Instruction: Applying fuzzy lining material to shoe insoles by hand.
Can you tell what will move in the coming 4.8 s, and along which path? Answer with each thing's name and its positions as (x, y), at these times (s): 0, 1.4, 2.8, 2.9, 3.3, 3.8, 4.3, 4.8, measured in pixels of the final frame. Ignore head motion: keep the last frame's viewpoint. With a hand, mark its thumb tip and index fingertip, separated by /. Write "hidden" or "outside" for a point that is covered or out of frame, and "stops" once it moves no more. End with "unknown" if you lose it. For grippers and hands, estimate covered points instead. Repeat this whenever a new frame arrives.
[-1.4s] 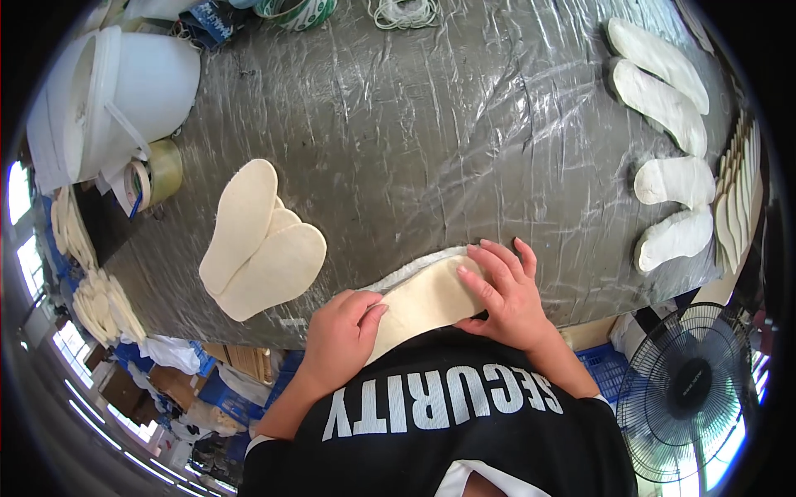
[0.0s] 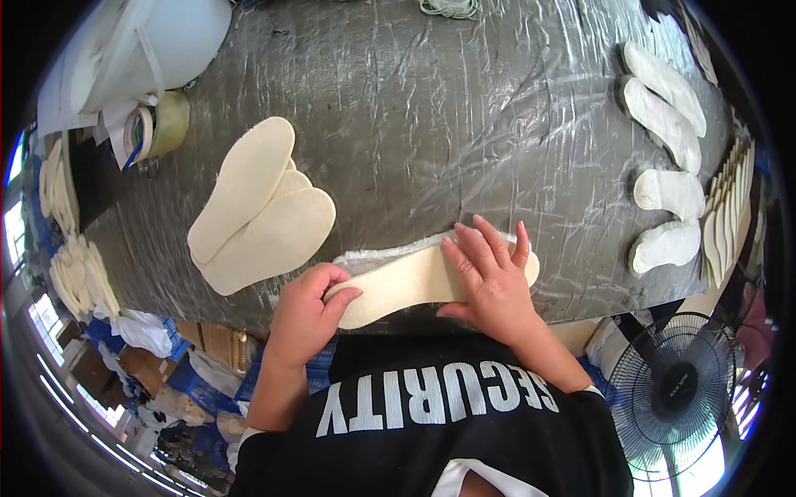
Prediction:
cream foam insole: (423, 280) (438, 283) (455, 286) (454, 284) (457, 287) stops
white fuzzy lining: (417, 247) (401, 248) (405, 257) (401, 259) (404, 262) (411, 255) stops
left hand: (353, 294)/(345, 286) (356, 262)/(365, 262) (352, 253)/(374, 260) (358, 258)/(381, 264) (370, 266)/(378, 280) (389, 292)/(394, 280) (380, 279)/(386, 283) (386, 283)/(396, 285)
right hand: (449, 314)/(445, 242) (407, 321)/(386, 265) (427, 308)/(425, 261) (426, 310)/(421, 260) (430, 312)/(427, 261) (431, 306)/(433, 258) stops

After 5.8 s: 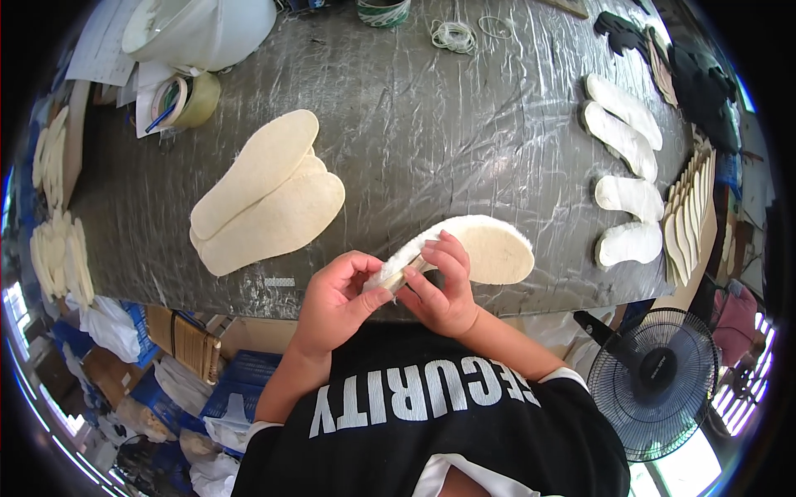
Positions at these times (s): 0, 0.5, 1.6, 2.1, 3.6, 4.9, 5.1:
cream foam insole: (448, 248) (432, 259) (424, 278) (433, 285) (429, 309) (419, 282) (421, 285)
white fuzzy lining: (423, 240) (408, 252) (406, 270) (425, 306) (433, 324) (423, 292) (424, 294)
left hand: (385, 294)/(381, 273) (355, 289)/(346, 282) (374, 288)/(364, 279) (364, 294)/(342, 237) (412, 321)/(418, 317) (407, 295)/(412, 290) (408, 292)/(410, 291)
right hand: (402, 287)/(401, 273) (396, 287)/(402, 231) (406, 287)/(408, 266) (417, 256)/(413, 266) (469, 359)/(391, 298) (442, 296)/(431, 281) (438, 304)/(435, 285)

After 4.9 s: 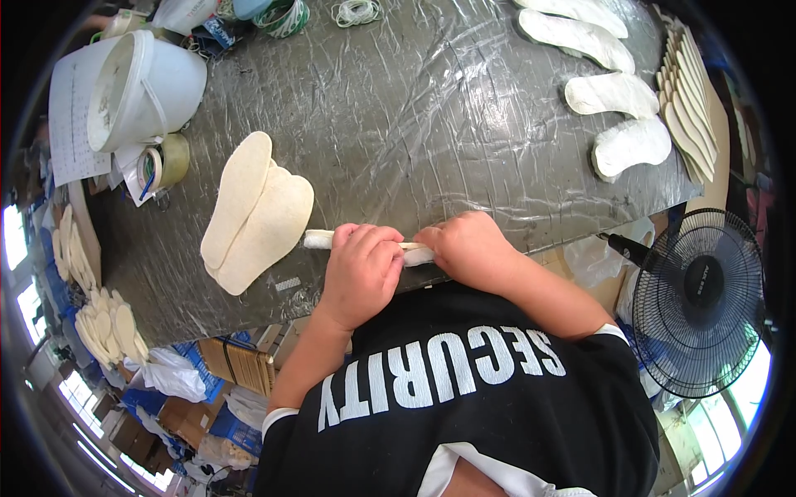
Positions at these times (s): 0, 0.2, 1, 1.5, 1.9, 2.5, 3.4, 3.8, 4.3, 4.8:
cream foam insole: (408, 247) (410, 250) (410, 245) (410, 222) (423, 195) (445, 282) (416, 254) (298, 245) (325, 249) (345, 247)
white fuzzy lining: (414, 256) (416, 257) (413, 266) (420, 241) (441, 165) (454, 268) (412, 249) (380, 245) (323, 238) (353, 242)
left hand: (397, 263)/(397, 256) (397, 259)/(395, 258) (389, 271)/(397, 256) (387, 256)/(394, 249) (432, 218)/(437, 203) (416, 273)/(431, 265) (386, 279)/(372, 272) (296, 272)/(296, 274) (327, 267)/(324, 259) (372, 283)/(370, 278)
right hand: (438, 255)/(424, 243) (437, 264)/(427, 245) (449, 267)/(443, 243) (437, 256)/(485, 189) (444, 162)/(407, 160) (433, 235)/(396, 251) (380, 255)/(389, 256) (339, 201)/(323, 164) (364, 278)/(315, 209) (378, 222)/(355, 230)

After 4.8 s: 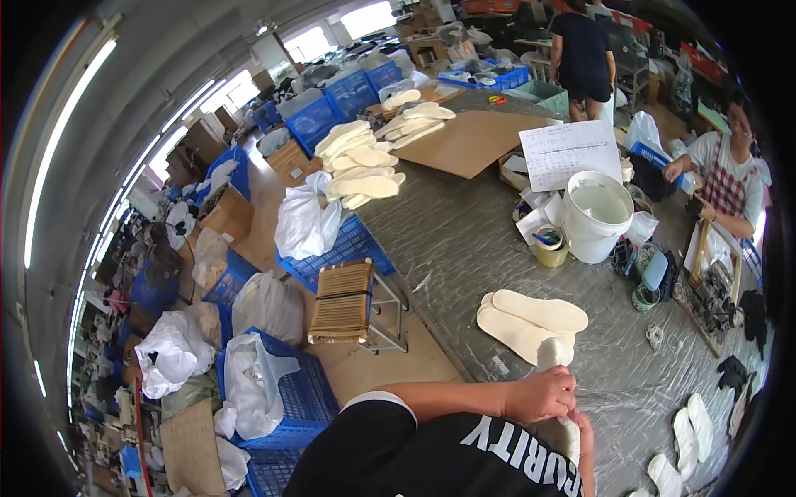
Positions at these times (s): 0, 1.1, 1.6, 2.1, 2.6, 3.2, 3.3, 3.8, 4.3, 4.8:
cream foam insole: (560, 398) (552, 411) (547, 411) (547, 413) (550, 395) (562, 411) stops
white fuzzy lining: (565, 400) (558, 417) (552, 419) (552, 421) (549, 409) (558, 425) stops
left hand: (556, 419)/(558, 417) (551, 420)/(550, 416) (543, 422)/(540, 420) (546, 423)/(541, 420) (543, 408)/(547, 408) (550, 420)/(559, 419) (551, 422)/(558, 421) (545, 421)/(554, 423) (548, 423)/(555, 423) (547, 416)/(556, 416)
right hand: (575, 408)/(556, 399) (555, 430)/(556, 426) (550, 433)/(560, 432) (548, 439)/(557, 434) (550, 428)/(554, 415) (544, 444)/(563, 423) (545, 445)/(563, 424) (562, 443)/(570, 423) (547, 444)/(562, 428) (560, 441)/(565, 443)

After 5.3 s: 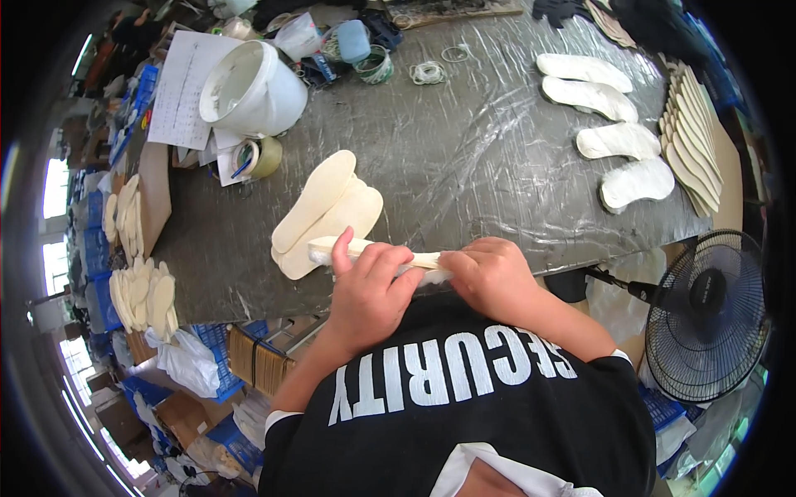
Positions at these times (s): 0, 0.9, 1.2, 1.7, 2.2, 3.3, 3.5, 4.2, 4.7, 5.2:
cream foam insole: (419, 260) (416, 256) (423, 256) (426, 261) (437, 266) (431, 261) (428, 261) (428, 263) (435, 260) (437, 265)
left hand: (406, 284)/(415, 275) (406, 280)/(411, 272) (412, 281)/(410, 271) (385, 275)/(389, 262) (399, 281)/(404, 276) (398, 272)/(400, 268) (402, 274)/(401, 267) (406, 278)/(406, 268) (395, 277)/(396, 265) (398, 280)/(400, 274)
right hand: (456, 280)/(449, 264) (451, 273)/(454, 265) (446, 272)/(453, 270) (450, 272)/(458, 273) (450, 283)/(455, 273) (452, 285)/(449, 271) (451, 285)/(448, 270) (443, 279)/(448, 273) (440, 274)/(437, 265) (438, 281)/(436, 271)

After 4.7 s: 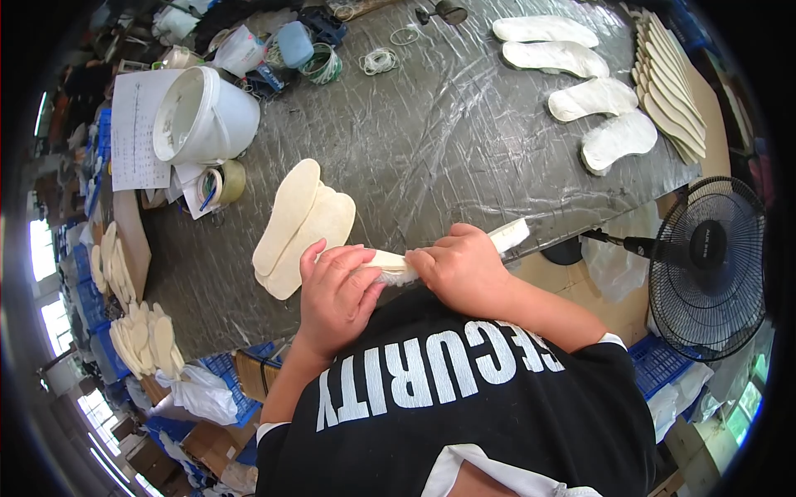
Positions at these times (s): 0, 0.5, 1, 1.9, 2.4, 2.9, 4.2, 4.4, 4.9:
cream foam insole: (417, 261) (419, 266) (422, 265) (427, 267) (424, 268) (403, 239) (415, 239) (415, 246) (427, 220)
white fuzzy lining: (407, 276) (406, 280) (401, 280) (395, 282) (394, 286) (402, 267) (420, 259) (426, 264) (437, 242)
left hand: (378, 286)/(376, 275) (382, 288)/(382, 283) (375, 283)/(362, 271) (370, 277)/(361, 263) (379, 284)/(371, 278) (368, 280)/(363, 261) (406, 277)/(390, 237) (397, 291)/(383, 228) (407, 253)/(387, 211)
right hand: (425, 273)/(420, 265) (424, 280)/(420, 272) (419, 280)/(424, 277) (404, 285)/(423, 280) (405, 294)/(403, 266) (436, 251)/(425, 231) (452, 243)/(439, 228) (452, 242)/(440, 228) (453, 238)/(446, 209)

